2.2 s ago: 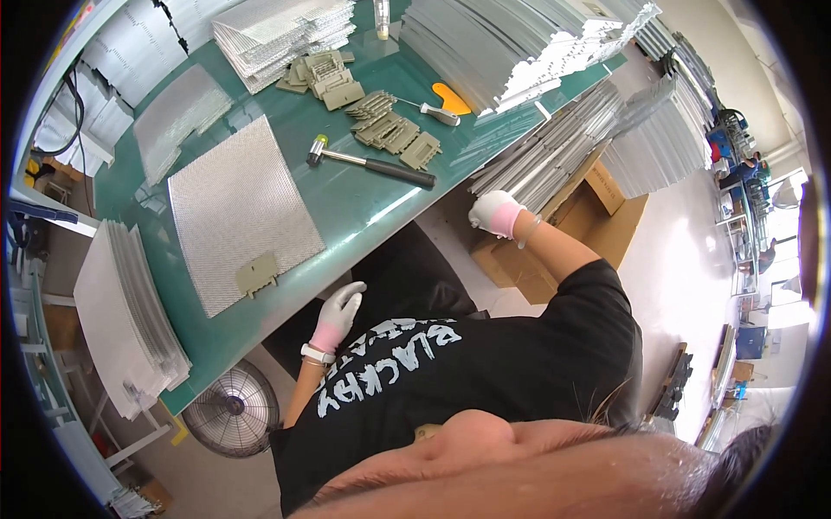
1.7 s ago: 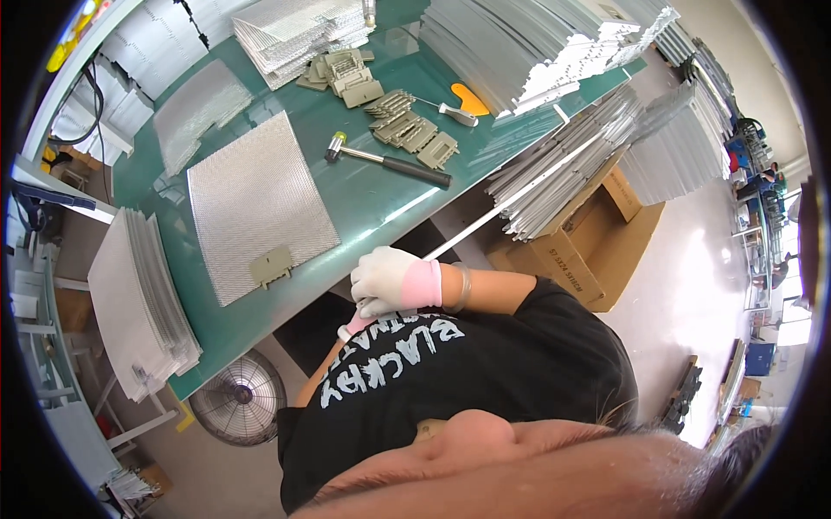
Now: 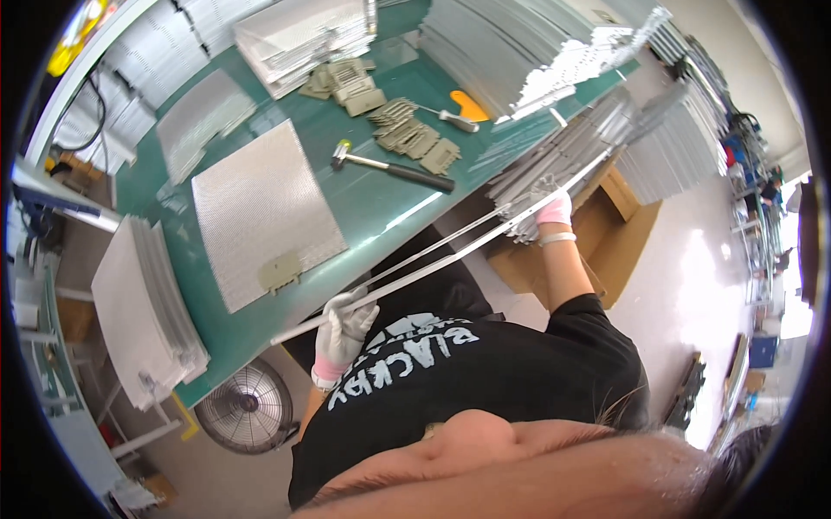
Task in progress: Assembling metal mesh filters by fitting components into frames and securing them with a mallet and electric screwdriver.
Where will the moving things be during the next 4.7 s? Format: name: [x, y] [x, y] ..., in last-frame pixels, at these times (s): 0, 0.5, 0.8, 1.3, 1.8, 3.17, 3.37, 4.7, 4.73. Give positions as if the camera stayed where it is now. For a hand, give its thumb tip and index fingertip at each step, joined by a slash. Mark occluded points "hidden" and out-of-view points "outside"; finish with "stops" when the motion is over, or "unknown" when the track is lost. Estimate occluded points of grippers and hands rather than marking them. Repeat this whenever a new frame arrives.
silver mesh sheet with latch: [266, 215] [266, 215] [266, 215] [266, 215] [266, 215] [240, 207] [237, 217] [146, 97] [145, 95]
notched aluminium frame strip: [474, 247] [486, 243] [476, 263] [433, 273] [406, 281] [411, 238] [406, 239] [374, 220] [372, 219]
thin aluminium frame strip: [435, 247] [368, 296] stops
left hand: [328, 315]/[347, 300] [292, 339]/[311, 327] [274, 340]/[305, 341] [263, 323]/[285, 315] [340, 288]/[356, 276] [234, 279]/[227, 266] [215, 288]/[210, 270] [160, 295]/[133, 263] [158, 288]/[131, 258]
right hand: [553, 181]/[546, 172] [586, 146]/[580, 136] [619, 154]/[602, 143] [430, 56]/[423, 78] [353, 231]/[338, 220] [330, 183]/[329, 184] [330, 188]/[326, 189] [345, 110]/[343, 111] [341, 102]/[341, 102]

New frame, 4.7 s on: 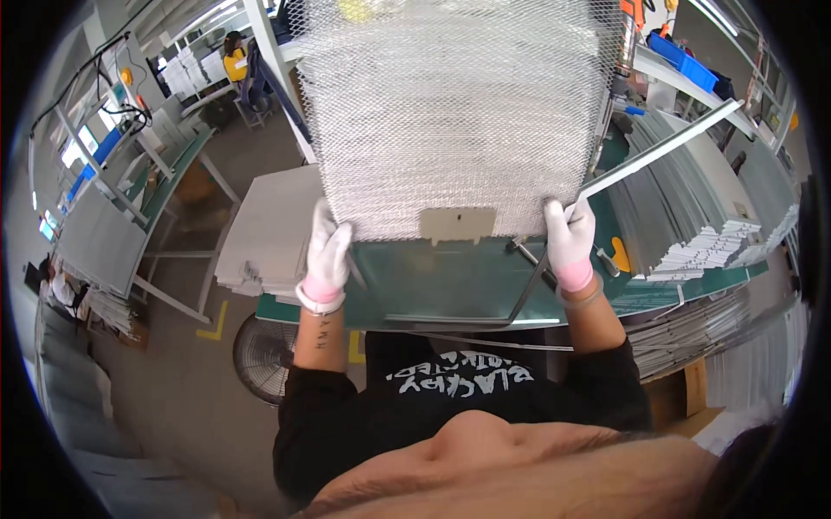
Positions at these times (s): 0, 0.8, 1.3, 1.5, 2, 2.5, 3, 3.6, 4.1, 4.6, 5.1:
silver mesh sheet with latch: [457, 114] [460, 126] [460, 189] [463, 195] [461, 219] [457, 232] [476, 282] [473, 293] [462, 235] [464, 221] [461, 223]
notched aluminium frame strip: [530, 285] [533, 273] [538, 266] [537, 265] [537, 265] [535, 258] [534, 304] [533, 307] [534, 263] [529, 245] [530, 246]
left hand: [349, 226]/[339, 191] [356, 231]/[346, 202] [379, 274]/[377, 250] [361, 243]/[355, 213] [384, 269]/[377, 250] [350, 242]/[349, 225] [407, 348]/[427, 327] [403, 343]/[429, 320] [383, 316]/[386, 301] [357, 235]/[350, 221] [351, 227]/[349, 210]
right hand: [548, 202]/[547, 201] [553, 216]/[555, 194] [526, 265]/[523, 239] [551, 226]/[549, 199] [530, 249]/[528, 233] [553, 216]/[548, 201] [585, 367]/[569, 361] [572, 375]/[569, 366] [559, 263]/[554, 260] [531, 199]/[573, 166] [535, 208]/[511, 170]

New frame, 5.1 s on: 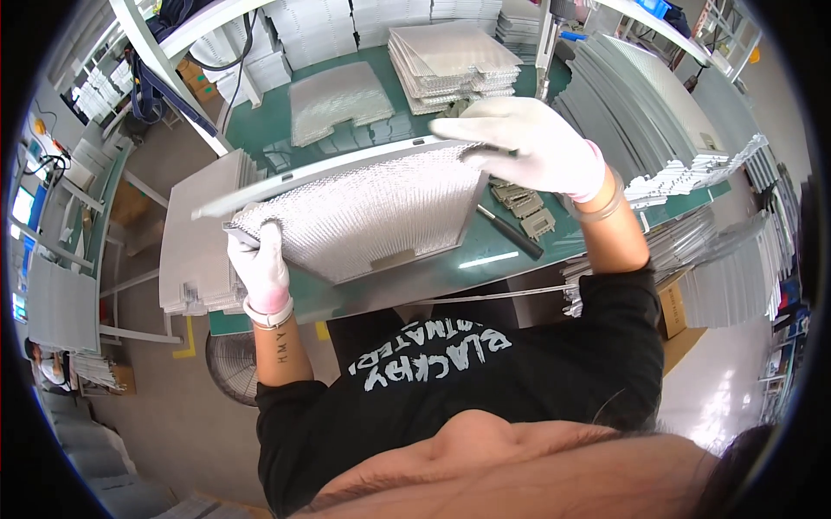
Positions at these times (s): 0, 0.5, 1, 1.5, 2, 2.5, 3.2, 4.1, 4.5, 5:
silver mesh sheet with latch: [377, 211] [365, 225] [354, 231] [353, 227] [350, 223] [352, 226] [336, 197] [366, 194] stops
notched aluminium frame strip: [473, 208] [472, 212] [462, 210] [457, 214] [459, 214] [456, 223] [469, 218] [473, 212] [474, 210] [369, 223]
mallet with black handle: [500, 224] [500, 224] [500, 224] [500, 224] [500, 224] [500, 224] [519, 222] [552, 213] [626, 177] [562, 188]
left hand: [270, 224]/[262, 206] [278, 228]/[261, 203] [281, 223]/[243, 203] [275, 203]/[214, 201] [250, 212]/[225, 198] [268, 213]/[237, 195] [472, 196]/[484, 176] [473, 183]/[437, 168] [474, 187]/[441, 169] [488, 175]/[467, 170]
right hand: [472, 164]/[434, 124] [437, 165]/[367, 148] [396, 171]/[327, 174] [395, 169]/[330, 163] [393, 166]/[327, 160] [399, 168]/[343, 164] [527, 237]/[522, 208] [564, 255]/[577, 208] [609, 226]/[620, 174] [606, 232]/[601, 182]

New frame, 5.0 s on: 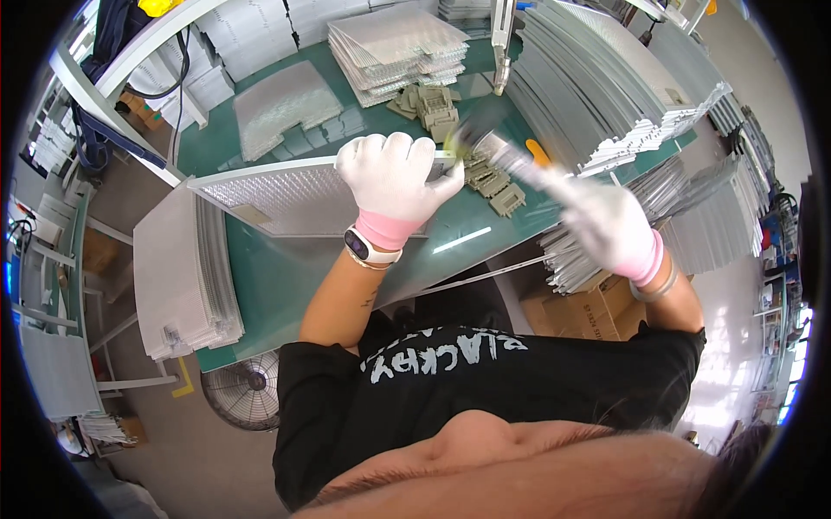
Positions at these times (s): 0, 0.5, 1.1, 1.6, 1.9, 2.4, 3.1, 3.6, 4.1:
silver mesh sheet with latch: [318, 201] [316, 196] [313, 193] [316, 187] [316, 183] [276, 186] [297, 191] [364, 257] [455, 294]
notched aluminium frame strip: [331, 236] [320, 239] [319, 240] [319, 236] [318, 235] [311, 228] [302, 217] [432, 225] [519, 284]
mallet with black handle: [532, 171] [493, 191] [476, 207] stops
orange electric screwdriver with grey screw feeder: [503, 32] [503, 32] [479, 20] [437, 21] [403, 33] [352, 80] [432, 37] [420, 49] [404, 106]
left hand: [447, 163]/[425, 163] [450, 163]/[432, 171] [453, 155]/[433, 163] [455, 154]/[438, 165] [456, 156]/[445, 154] [455, 169]/[445, 160] [432, 213]/[420, 211] [377, 347]/[378, 334] [427, 280]/[415, 267]
right hand: [583, 206]/[572, 156] [515, 214]/[500, 180] outside outside outside outside outside outside [492, 14]/[459, 38]

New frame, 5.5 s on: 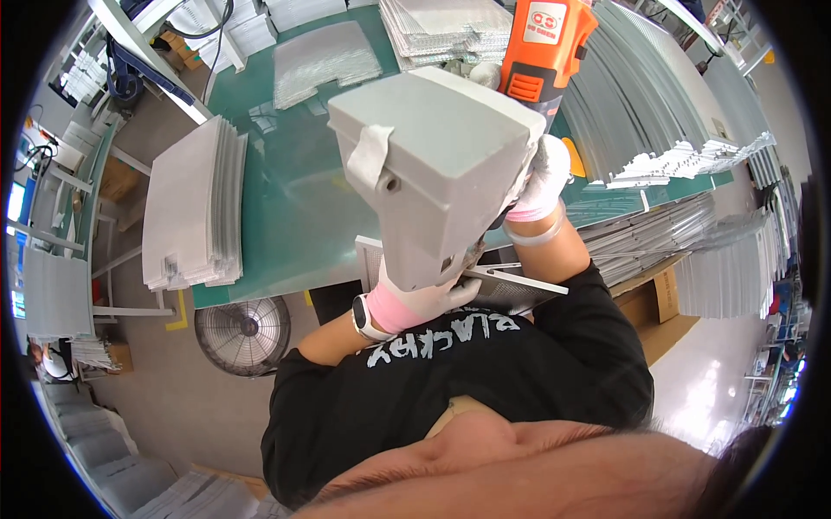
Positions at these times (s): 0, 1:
silver mesh sheet with latch: [487, 288] [394, 216]
notched aluminium frame strip: [539, 302] [469, 191]
orange electric screwdriver with grey screw feeder: [474, 136] [594, 21]
left hand: [468, 281]/[475, 247] [376, 136]/[362, 126]
right hand: [538, 135]/[463, 75] outside

